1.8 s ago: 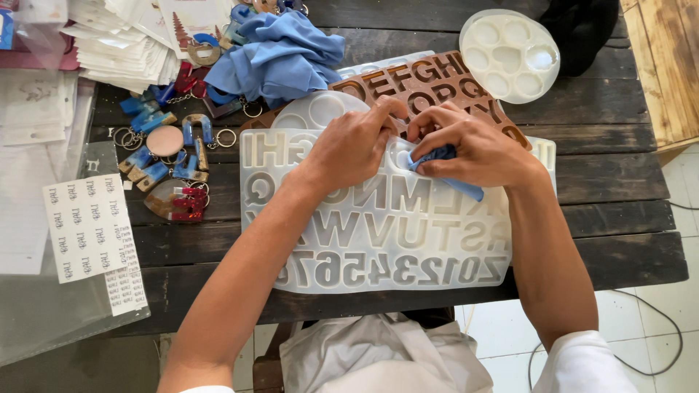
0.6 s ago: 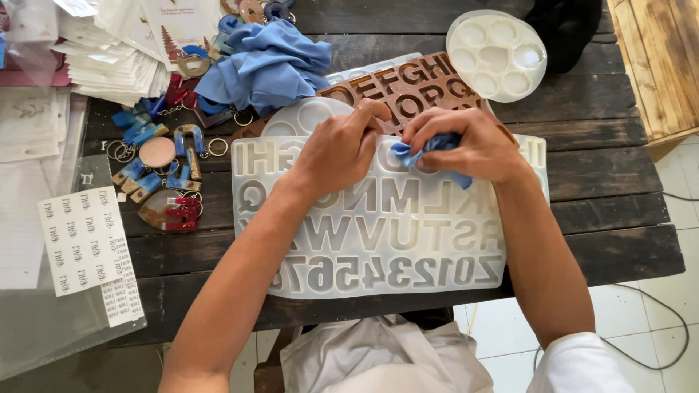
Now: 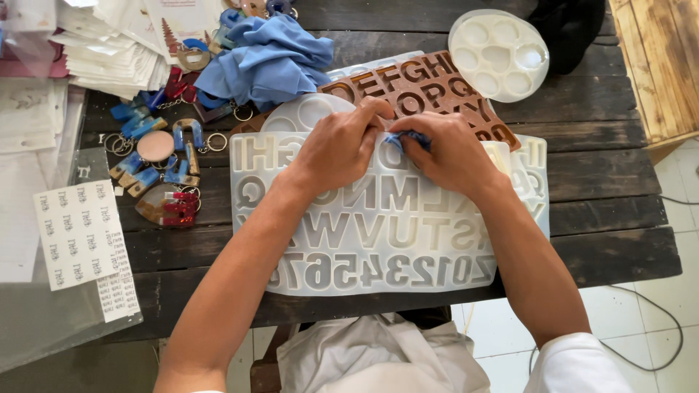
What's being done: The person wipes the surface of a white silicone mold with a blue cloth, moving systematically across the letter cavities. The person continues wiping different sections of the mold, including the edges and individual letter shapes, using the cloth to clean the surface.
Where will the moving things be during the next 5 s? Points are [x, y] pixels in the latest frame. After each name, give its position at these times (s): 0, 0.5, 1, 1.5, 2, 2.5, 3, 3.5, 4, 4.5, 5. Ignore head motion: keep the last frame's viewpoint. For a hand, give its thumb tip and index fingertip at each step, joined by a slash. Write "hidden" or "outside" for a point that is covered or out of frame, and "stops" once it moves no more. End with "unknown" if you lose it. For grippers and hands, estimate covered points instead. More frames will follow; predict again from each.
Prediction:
small blue cloth: [407, 139] [420, 149] [450, 114] [487, 82] [405, 140] [383, 156] [373, 155] [369, 150] [374, 155] [403, 164] [396, 173]
white silicone alphabet mold: [369, 214] [371, 216] [379, 217] [404, 212] [394, 214] [393, 217] [391, 217] [392, 215] [389, 217] stops
left hand: [372, 129]/[390, 116] [373, 129]/[385, 113] [358, 135]/[341, 141] [380, 146]/[374, 139] [370, 139]/[368, 147] [360, 146]/[353, 151] [357, 150]/[351, 155] [358, 141]/[356, 152] [360, 141]/[357, 150] [368, 146]/[362, 160] [367, 149]/[365, 162]
right hand: [407, 141]/[391, 131] [403, 161]/[397, 148] [440, 98]/[441, 96] [478, 62]/[478, 59] [393, 139]/[386, 139] [386, 159]/[363, 133] [387, 161]/[372, 147] [385, 155]/[368, 151] [388, 162]/[373, 151] [395, 172]/[389, 165] [383, 171]/[370, 170]

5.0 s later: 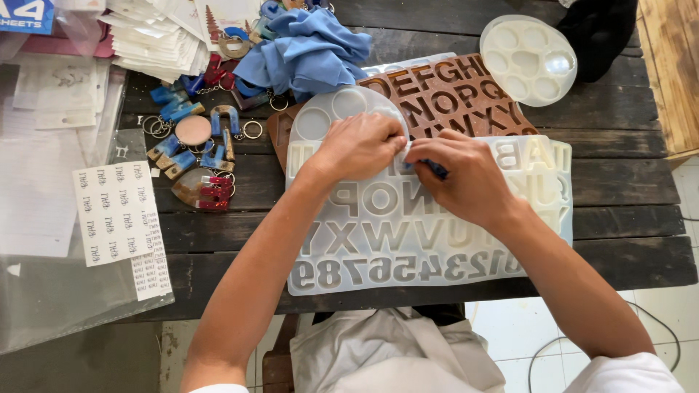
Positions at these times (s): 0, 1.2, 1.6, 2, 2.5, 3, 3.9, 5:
small blue cloth: [433, 166] [420, 164] [423, 179] [409, 180] [435, 178] [411, 198] stops
right hand: [418, 163]/[407, 161] [430, 164]/[422, 162] [426, 175]/[413, 175] [406, 178]/[396, 177] [424, 168]/[423, 161] [407, 182]/[401, 180] [409, 179]/[409, 171] [414, 175]/[412, 165]

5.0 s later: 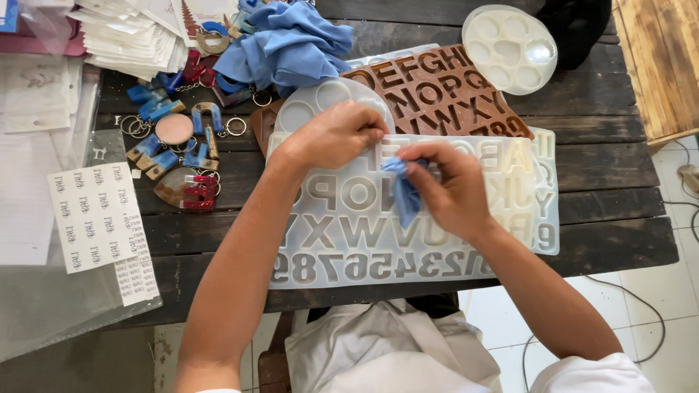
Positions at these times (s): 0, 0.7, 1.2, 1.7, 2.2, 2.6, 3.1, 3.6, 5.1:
small blue cloth: [403, 188] [402, 195] [393, 202] [414, 183] [404, 167] [398, 156] [406, 173] [419, 182] [418, 182]
left hand: [385, 134]/[386, 142] [375, 159]/[381, 145] stops
right hand: [401, 167]/[398, 156] [402, 173]/[397, 168] [391, 173]/[380, 169] [407, 164]/[404, 162] [390, 145]/[381, 147] [401, 150]/[400, 147] [401, 146]/[401, 149] [418, 166]/[409, 167] [407, 168]/[399, 169]

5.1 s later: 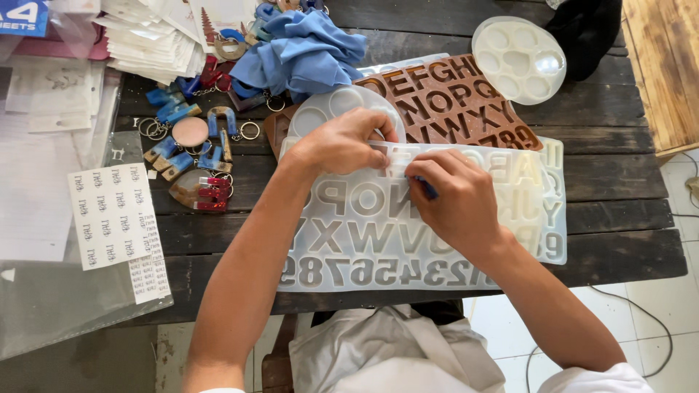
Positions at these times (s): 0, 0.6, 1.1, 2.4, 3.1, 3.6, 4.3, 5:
small blue cloth: [426, 187] [432, 183] [425, 188] [399, 183] hidden hidden [404, 184] [475, 165]
right hand: [416, 173]/[408, 174] [413, 174]/[408, 174] [417, 177]/[409, 176] [392, 173]/[391, 169] [402, 174]/[412, 175] [394, 178]/[397, 180] [387, 178]/[388, 175] [470, 145]/[475, 147]

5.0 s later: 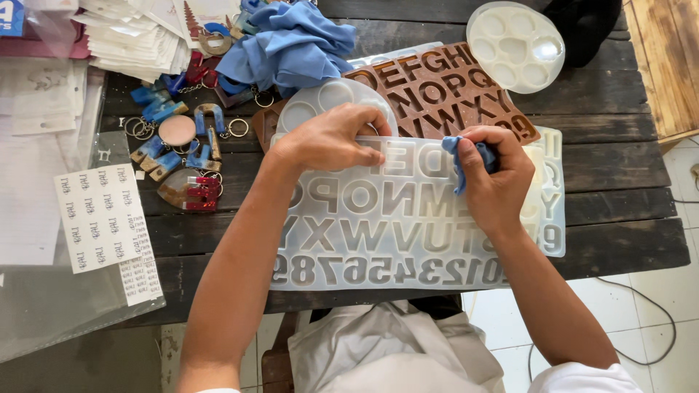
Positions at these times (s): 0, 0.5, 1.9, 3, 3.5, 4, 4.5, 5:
small blue cloth: [467, 158] [459, 166] [464, 167] [426, 193] [446, 188] [444, 190] [427, 198] [446, 189]
white silicone alphabet mold: [401, 213] [404, 214] [418, 216] stops
left hand: [377, 158]/[385, 142] [381, 162]/[391, 137] [406, 151]/[409, 123] [410, 160]/[416, 134] [411, 168]/[418, 141] [408, 167]/[417, 139] stops
right hand: [463, 137]/[467, 140] [443, 151]/[448, 151] [450, 152]/[454, 153] [405, 183]/[407, 174] [430, 173]/[432, 170] [426, 171]/[431, 171] [411, 184]/[413, 184] [432, 172]/[440, 178]

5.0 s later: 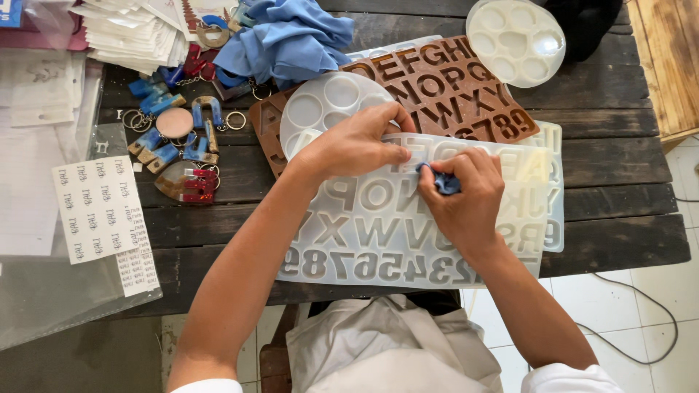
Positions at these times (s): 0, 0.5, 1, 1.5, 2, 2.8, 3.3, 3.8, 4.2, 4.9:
small blue cloth: [442, 181] [446, 159] [440, 167] [463, 171] [443, 167] [467, 153] [432, 136] [406, 136] [413, 141] [418, 132]
white silicone alphabet mold: [412, 210] [410, 210] [411, 210] [411, 211] [411, 211] [428, 205] stops
left hand: [403, 154]/[411, 131] [401, 151]/[410, 138] [400, 156]/[409, 143] [400, 154]/[409, 139] [396, 152]/[407, 140] [391, 141]/[393, 142] [384, 137]/[385, 140] stops
right hand: [428, 164]/[436, 170] [430, 142]/[432, 136] [428, 163]/[422, 158] [448, 158]/[442, 152] [427, 164]/[426, 155] [457, 144]/[452, 141] [405, 127]/[404, 119] [396, 151]/[391, 142] [399, 142]/[406, 144] [404, 141]/[394, 139]

